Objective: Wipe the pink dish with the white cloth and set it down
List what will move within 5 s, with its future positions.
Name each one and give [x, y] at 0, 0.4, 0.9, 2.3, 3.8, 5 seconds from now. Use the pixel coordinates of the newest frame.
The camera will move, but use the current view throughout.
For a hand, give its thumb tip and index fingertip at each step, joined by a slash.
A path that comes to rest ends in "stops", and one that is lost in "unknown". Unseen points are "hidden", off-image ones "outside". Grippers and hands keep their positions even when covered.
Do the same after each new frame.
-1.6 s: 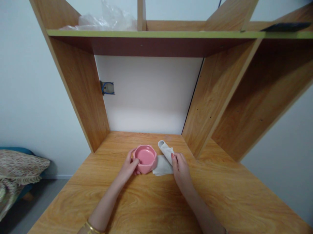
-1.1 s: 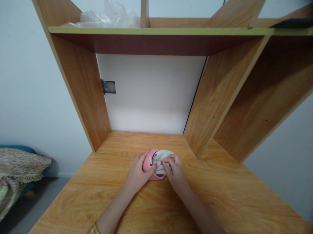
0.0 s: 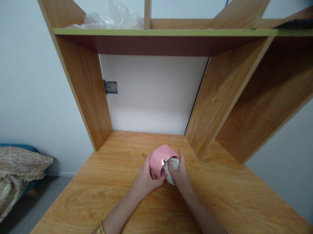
white cloth: [170, 171] [171, 171] [170, 171] [171, 175] [171, 174] [172, 179]
left hand: [165, 175]/[155, 155] [162, 176]/[153, 153] [159, 174]/[152, 154] [163, 176]/[156, 156] [164, 178]/[155, 154] [165, 179]/[155, 155]

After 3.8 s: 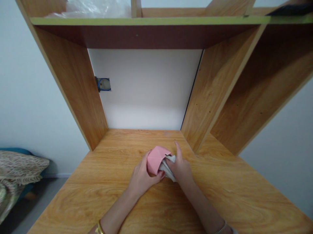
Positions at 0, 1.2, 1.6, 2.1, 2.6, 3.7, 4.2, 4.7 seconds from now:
white cloth: [168, 169] [168, 173] [167, 174] [166, 170] [168, 172] [166, 171] [167, 174] [166, 176]
right hand: [167, 157]/[175, 144] [165, 158]/[174, 144] [165, 160]/[171, 145] [167, 157]/[171, 144] [165, 157]/[174, 144] [167, 156]/[174, 144] [162, 159]/[173, 145] [163, 161]/[165, 146]

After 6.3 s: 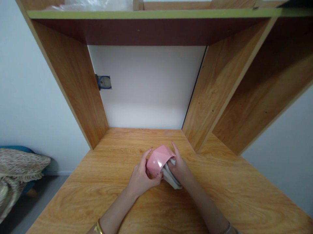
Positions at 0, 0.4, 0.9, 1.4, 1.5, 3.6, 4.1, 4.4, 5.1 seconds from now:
pink faceted dish: [159, 161] [161, 153] [159, 159] [158, 159] [157, 157] [158, 156] [155, 161] [156, 157] [157, 154]
left hand: [160, 174]/[149, 150] [162, 171]/[147, 146] [163, 174]/[152, 154] [160, 172]/[150, 153] [158, 167]/[149, 150] [161, 172]/[151, 152] [157, 169]/[150, 155] [156, 165]/[148, 149] [160, 170]/[151, 156]
right hand: [167, 159]/[171, 143] [168, 154]/[175, 143] [166, 156]/[179, 142] [167, 157]/[175, 143] [167, 156]/[175, 143] [163, 157]/[169, 145] [165, 158]/[172, 143] stops

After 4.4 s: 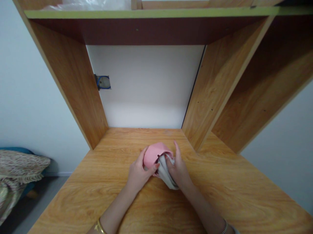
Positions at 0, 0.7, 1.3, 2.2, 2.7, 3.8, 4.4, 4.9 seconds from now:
pink faceted dish: [156, 156] [157, 153] [159, 164] [160, 155] [159, 158] [160, 155] [160, 161] [158, 160]
white cloth: [166, 173] [167, 174] [171, 178] [168, 177] [170, 173] [169, 177] [171, 174] [169, 176]
left hand: [157, 164]/[148, 148] [161, 169]/[151, 155] [161, 177]/[153, 154] [161, 171]/[151, 153] [161, 171]/[153, 154] [163, 171]/[153, 156] [162, 173]/[155, 158] [160, 168]/[154, 154]

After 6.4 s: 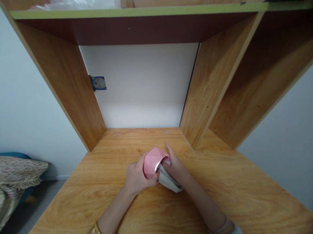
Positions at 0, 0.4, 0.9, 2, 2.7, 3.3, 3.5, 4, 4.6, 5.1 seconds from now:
pink faceted dish: [155, 162] [156, 154] [155, 158] [154, 158] [137, 150] [154, 153] [157, 153] [170, 149] [182, 146] [182, 144]
white cloth: [167, 179] [164, 174] [167, 177] [165, 173] [154, 176] [161, 180] [161, 180] [159, 175] [160, 174] [156, 176]
left hand: [156, 173]/[148, 152] [154, 163]/[144, 147] [158, 170]/[150, 157] [156, 167]/[149, 159] [129, 149]/[134, 158] [152, 161]/[147, 154] [158, 166]/[150, 155] [150, 161]/[152, 158] [147, 158]/[149, 161] [143, 160]/[142, 157]
right hand: [162, 160]/[166, 143] [165, 155]/[170, 141] [163, 157]/[171, 142] [163, 160]/[167, 144] [155, 161]/[159, 148] [162, 154]/[161, 146] [167, 153]/[164, 145] unknown

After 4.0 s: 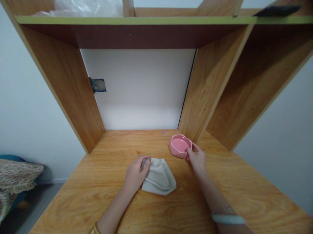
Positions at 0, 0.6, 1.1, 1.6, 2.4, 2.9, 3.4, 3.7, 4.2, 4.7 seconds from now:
pink faceted dish: [169, 151] [181, 147] stops
white cloth: [158, 176] [159, 176] [155, 177] [157, 168] [151, 169] stops
left hand: [149, 163]/[151, 159] [146, 160]/[148, 163] [143, 161]/[142, 159] [139, 161]/[137, 164] [127, 158]/[126, 155] [134, 161]/[136, 159] [122, 158]/[121, 160] [122, 159]/[116, 167] [120, 157]/[119, 162] unknown

